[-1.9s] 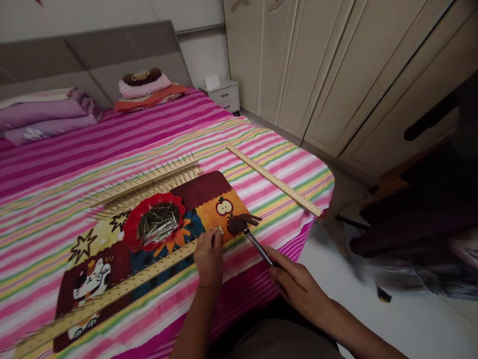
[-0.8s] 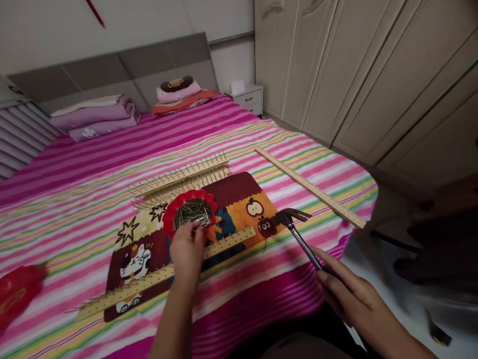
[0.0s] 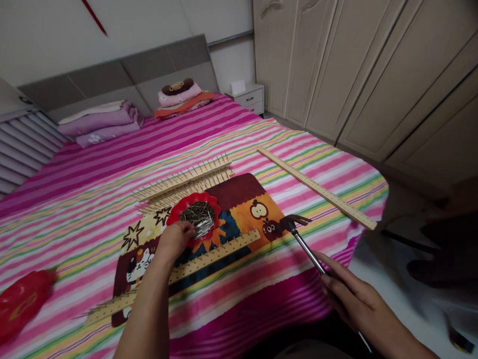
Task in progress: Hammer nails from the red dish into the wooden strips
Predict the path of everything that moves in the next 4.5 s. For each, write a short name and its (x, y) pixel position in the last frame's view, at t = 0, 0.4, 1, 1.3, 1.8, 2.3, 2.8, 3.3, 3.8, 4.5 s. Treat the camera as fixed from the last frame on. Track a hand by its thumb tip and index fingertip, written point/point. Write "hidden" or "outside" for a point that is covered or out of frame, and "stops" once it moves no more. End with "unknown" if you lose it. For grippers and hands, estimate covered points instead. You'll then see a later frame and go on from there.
claw hammer with steel shaft: (305, 248) (302, 249) (299, 251) (297, 250) (301, 253) (305, 257) (303, 258) (302, 256) (278, 249) (301, 247)
thin metal nail: hidden hidden (195, 229) (184, 222) (235, 241) (247, 236) (247, 236) (249, 236) (251, 239) hidden
left hand: (194, 231)/(194, 235) (185, 218)/(185, 218) (194, 230)/(195, 233) (189, 221)/(187, 223) (235, 239)/(231, 237) (245, 238)/(245, 235) (246, 238)/(245, 234) (249, 239)/(250, 236) (250, 240)/(253, 239) (219, 239)/(222, 236)
right hand: (322, 272)/(309, 253) (318, 273)/(308, 255) (314, 277)/(303, 256) (313, 277)/(303, 256) unknown

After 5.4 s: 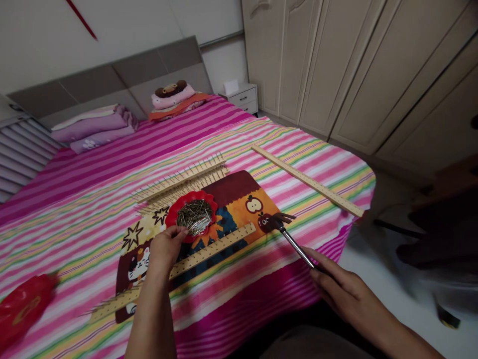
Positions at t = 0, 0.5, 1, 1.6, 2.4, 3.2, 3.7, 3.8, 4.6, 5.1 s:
claw hammer with steel shaft: (292, 242) (296, 240) (295, 243) (276, 244) (288, 238) (293, 240) (290, 242) (292, 242) (293, 244) (286, 244)
thin metal nail: (184, 229) (233, 235) (238, 233) (241, 234) hidden hidden hidden hidden hidden hidden
thin metal nail: hidden hidden hidden hidden hidden (183, 229) (184, 227) (186, 229) (233, 237) (236, 236)
left hand: (190, 229)/(188, 232) (237, 235)/(234, 235) (238, 234)/(236, 234) (241, 236)/(241, 233) (221, 235)/(222, 233) (184, 231)/(186, 235) (187, 232)/(183, 227) (189, 233)/(186, 227) (233, 237)/(232, 237) (235, 237)/(234, 236)
right hand: (310, 271)/(298, 250) (312, 268)/(300, 247) (310, 267)/(298, 249) (295, 268)/(279, 245) (307, 267)/(293, 243) (311, 266)/(298, 246) (308, 269)/(297, 249) (309, 269)/(297, 249) (308, 270)/(296, 249) (303, 271)/(289, 249)

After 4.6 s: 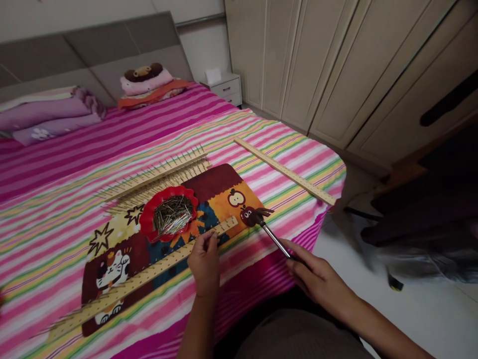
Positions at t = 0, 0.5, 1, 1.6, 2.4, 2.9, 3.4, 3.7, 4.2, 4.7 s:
claw hammer with steel shaft: (272, 235) (266, 236) (238, 236) (265, 226) (271, 230) (270, 233) (268, 234) (268, 236) (265, 238) (231, 244)
thin metal nail: hidden hidden hidden hidden (175, 226) (179, 230) (205, 233) (207, 235) (209, 236) (212, 236)
left hand: (214, 233)/(214, 232) (216, 232)/(216, 231) (218, 234)/(220, 231) (206, 237)/(207, 234) (175, 223)/(175, 227) (176, 237)/(176, 231) (206, 237)/(202, 232) (207, 236)/(205, 237) (210, 237)/(209, 237) (211, 238)/(212, 237)
right hand: (285, 259)/(276, 240) (281, 261)/(268, 240) (258, 257)/(239, 232) (282, 249)/(269, 230) (288, 253)/(276, 236) (285, 257)/(274, 238) (284, 260)/(272, 241) (284, 260)/(271, 241) (282, 262)/(270, 241) (252, 264)/(232, 237)

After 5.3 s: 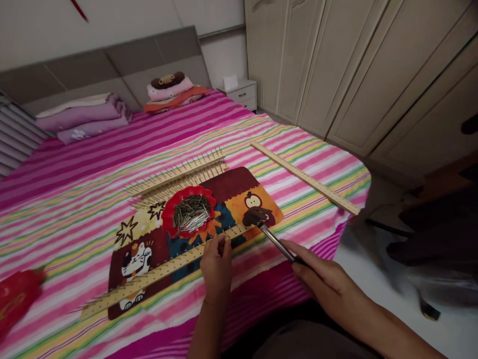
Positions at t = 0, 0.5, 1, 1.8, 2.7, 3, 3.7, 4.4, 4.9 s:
claw hammer with steel shaft: (273, 237) (283, 242) (284, 244) (284, 243) (281, 246) (270, 245) (242, 251) (279, 244) (279, 244)
thin metal nail: hidden hidden (193, 224) (214, 243) (217, 237) (219, 237) (219, 242) hidden hidden
left hand: (226, 240)/(225, 238) (193, 226)/(196, 227) (190, 227)/(193, 230) (217, 245)/(212, 244) (217, 240)/(215, 239) (220, 241)/(221, 240) (219, 242)/(223, 242) (195, 225)/(197, 227) (194, 217)/(192, 221)
right hand: (294, 264)/(276, 238) (300, 265)/(286, 245) (302, 266)/(287, 246) (302, 268)/(288, 247) (299, 270)/(284, 249) (291, 271)/(272, 247) (263, 270)/(242, 244) (295, 267)/(282, 245) (294, 268)/(281, 246)

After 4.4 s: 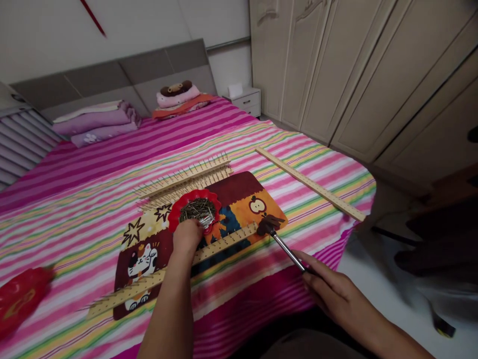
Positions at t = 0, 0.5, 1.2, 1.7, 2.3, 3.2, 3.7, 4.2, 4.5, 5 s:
claw hammer with steel shaft: (285, 248) (285, 248) (282, 251) (280, 253) (272, 253) (260, 249) (280, 246) (279, 251) stops
thin metal nail: hidden (198, 220) (207, 245) (215, 246) (217, 245) (217, 248) hidden hidden hidden hidden
thin metal nail: hidden hidden hidden hidden hidden hidden hidden hidden (186, 229) (190, 243)
left hand: (200, 227)/(202, 229) (201, 219)/(198, 223) (209, 247)/(207, 245) (214, 247)/(213, 246) (217, 248)/(216, 248) (218, 250)/(219, 249) (185, 230)/(187, 230) unknown
right hand: (300, 271)/(287, 249) (300, 272)/(287, 250) (298, 275)/(285, 253) (299, 278)/(283, 254) (291, 278)/(274, 255) (282, 274)/(264, 250) (298, 272)/(283, 248) (297, 275)/(282, 253) (297, 275)/(282, 253) (294, 278)/(280, 254)

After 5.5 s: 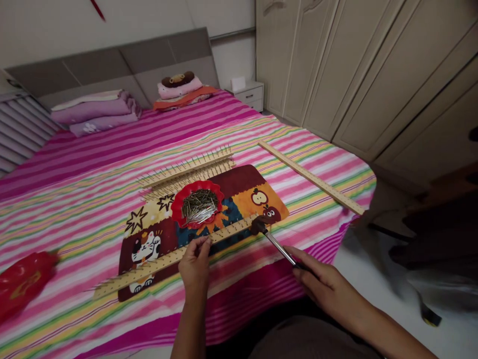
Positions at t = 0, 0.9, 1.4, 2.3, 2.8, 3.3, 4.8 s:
claw hammer with steel shaft: (276, 244) (242, 245) (230, 249) (260, 239) (276, 241) (278, 243) (272, 251)
thin metal nail: hidden hidden hidden hidden hidden (185, 219) (205, 240)
left hand: (208, 239)/(207, 239) (214, 241)/(215, 240) (213, 242)/(215, 243) (209, 242)/(210, 241) (181, 218)/(185, 220) (184, 222)/(183, 222) (203, 242)/(204, 241)
right hand: (291, 268)/(277, 247) (261, 264)/(242, 243) (253, 267)/(231, 247) (278, 262)/(265, 239) (291, 262)/(279, 242) (293, 265)/(279, 243) (287, 273)/(274, 254)

